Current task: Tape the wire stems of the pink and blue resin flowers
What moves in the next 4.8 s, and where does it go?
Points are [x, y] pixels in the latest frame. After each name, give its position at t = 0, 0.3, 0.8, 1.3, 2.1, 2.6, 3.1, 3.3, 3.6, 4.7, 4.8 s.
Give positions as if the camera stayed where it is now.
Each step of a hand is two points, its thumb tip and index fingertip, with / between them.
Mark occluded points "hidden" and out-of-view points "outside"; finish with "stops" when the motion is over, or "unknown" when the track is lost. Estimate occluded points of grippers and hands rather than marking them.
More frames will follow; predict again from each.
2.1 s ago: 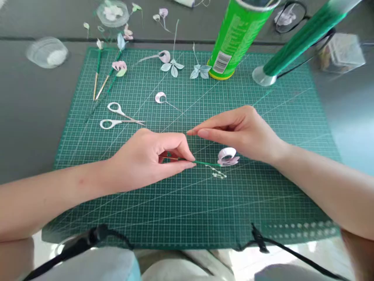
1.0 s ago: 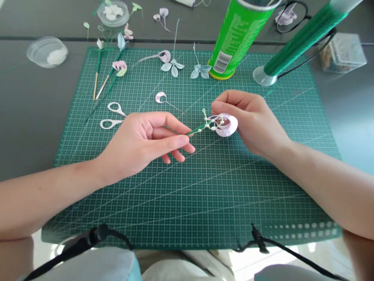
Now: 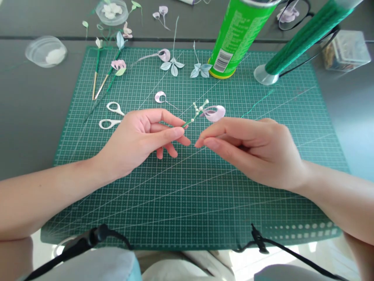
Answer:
pink flower with green wire stem and beaded loop: [200, 114] [203, 139] [210, 175] [211, 179] [212, 180] [215, 177] [207, 126] [189, 108] [190, 116] [198, 155] [201, 156]
left hand: [187, 132]/[182, 130] [188, 152]/[184, 152] [184, 183]/[182, 187] [184, 183]/[185, 192] [190, 181]/[187, 189] [194, 182]/[188, 184] [191, 149]/[178, 149] [184, 131]/[173, 133] [185, 136]/[175, 138] [186, 163]/[184, 164] [187, 163]/[183, 165]
right hand: [201, 143]/[199, 155] [201, 164]/[195, 176] [199, 142]/[187, 143] [196, 141]/[186, 143] [197, 139]/[188, 140] [198, 132]/[191, 136] [193, 136]/[202, 148] [194, 140]/[198, 151] [195, 157]/[192, 164] [202, 156]/[183, 154] [201, 149]/[181, 147]

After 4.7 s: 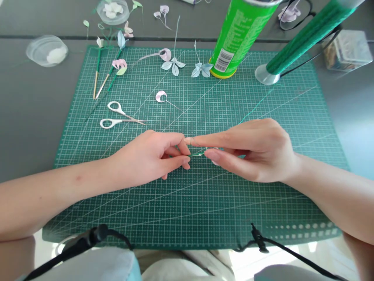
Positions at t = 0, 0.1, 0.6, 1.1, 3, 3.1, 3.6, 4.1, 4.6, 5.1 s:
pink flower with green wire stem and beaded loop: [200, 154] [203, 155] [210, 156] [213, 164] [203, 127] [199, 118] [192, 106] [191, 103] [193, 109] [194, 111]
left hand: [188, 162]/[186, 163] [189, 161]/[185, 164] [193, 166]/[187, 170] [197, 169]/[188, 176] [186, 141]/[188, 163] [184, 136]/[186, 156] [173, 122]/[173, 131] [177, 122]/[176, 121] [182, 129]/[178, 129] [186, 132]/[180, 133]
right hand: [204, 155]/[186, 153] [204, 148]/[184, 146] [210, 147]/[180, 142] [211, 153]/[182, 141] [223, 97]/[195, 124] [225, 96]/[197, 125] [225, 93]/[196, 117] [223, 93]/[198, 124] [246, 74]/[233, 86] [227, 112]/[218, 105]

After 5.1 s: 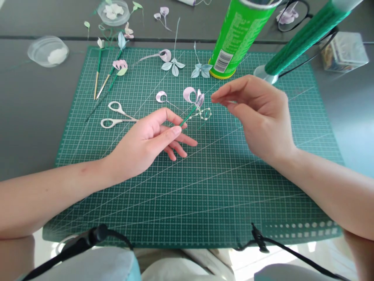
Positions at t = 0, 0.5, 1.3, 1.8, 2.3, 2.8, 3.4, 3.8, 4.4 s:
pink flower with green wire stem and beaded loop: [194, 109] [193, 108] [192, 109] [202, 131] [208, 161] [212, 158] [214, 150] [213, 133] [206, 122]
left hand: [186, 130]/[180, 131] [190, 127]/[180, 132] [188, 129]/[179, 128] [190, 144]/[181, 144] [190, 163]/[187, 167] [191, 162]/[187, 165] [194, 152]/[187, 156] [193, 139]/[184, 141] [186, 132]/[186, 129]
right hand: [226, 110]/[217, 103] [209, 135]/[190, 122] [210, 152]/[191, 154] [204, 170]/[192, 171] [204, 146]/[189, 150] [198, 129]/[192, 134] [194, 133]/[195, 142] unknown

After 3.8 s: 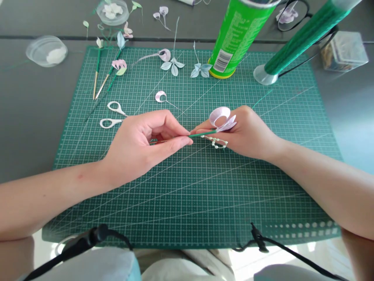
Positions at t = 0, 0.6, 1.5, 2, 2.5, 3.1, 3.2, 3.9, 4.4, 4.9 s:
pink flower with green wire stem and beaded loop: [213, 133] [206, 122] [199, 116] [193, 108] [200, 111] [205, 114] [201, 111] [204, 111] [197, 102] [202, 126]
left hand: [192, 139]/[184, 142] [185, 132]/[185, 129] [183, 126]/[184, 125] [178, 118]/[179, 118] [183, 122]/[184, 120] [189, 125]/[186, 125] [187, 123]/[184, 124] [193, 131]/[184, 126] [182, 123]/[179, 118] [184, 137]/[184, 134]

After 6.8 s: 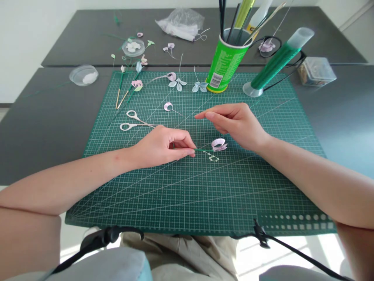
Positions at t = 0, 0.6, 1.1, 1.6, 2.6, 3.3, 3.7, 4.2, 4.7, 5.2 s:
pink flower with green wire stem and beaded loop: [210, 151] [212, 147] [211, 140] [210, 136] stops
left hand: [194, 155]/[192, 155] [195, 150]/[191, 150] [194, 142]/[189, 144] [195, 140]/[194, 136] [193, 137]/[194, 134] stops
right hand: [203, 115]/[195, 120] [201, 117]/[193, 122] [202, 115]/[193, 119] [202, 116]/[193, 120] [201, 118]/[197, 126] [197, 121]/[198, 131] [199, 118]/[199, 127] [218, 94]/[224, 105] [216, 103]/[207, 85] [207, 115]/[192, 102]

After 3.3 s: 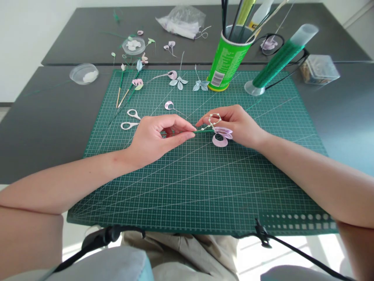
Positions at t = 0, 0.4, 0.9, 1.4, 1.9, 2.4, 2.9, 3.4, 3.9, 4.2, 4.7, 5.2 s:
pink flower with green wire stem and beaded loop: [211, 130] [211, 132] [211, 132] [211, 132] [211, 132] [210, 128] [209, 126] [209, 125] [207, 120] [205, 111] [205, 124] [209, 142]
left hand: [195, 135]/[193, 133] [195, 135]/[193, 134] [195, 136]/[193, 134] [195, 136]/[192, 135] [195, 136]/[193, 135] [194, 133]/[191, 131] [194, 131]/[191, 130] [194, 131]/[191, 129] [193, 127]/[192, 126] [191, 122]/[189, 120] [191, 130]/[190, 130] [194, 143]/[193, 146]
right hand: [199, 120]/[199, 130] [200, 116]/[200, 126] [220, 92]/[225, 103] [218, 101]/[208, 83] [209, 114]/[193, 100] [204, 115]/[191, 121] [203, 126]/[196, 130] [204, 129]/[197, 131] [198, 130]/[198, 136] [201, 129]/[193, 136] [210, 148]/[191, 150] [215, 124]/[199, 114]

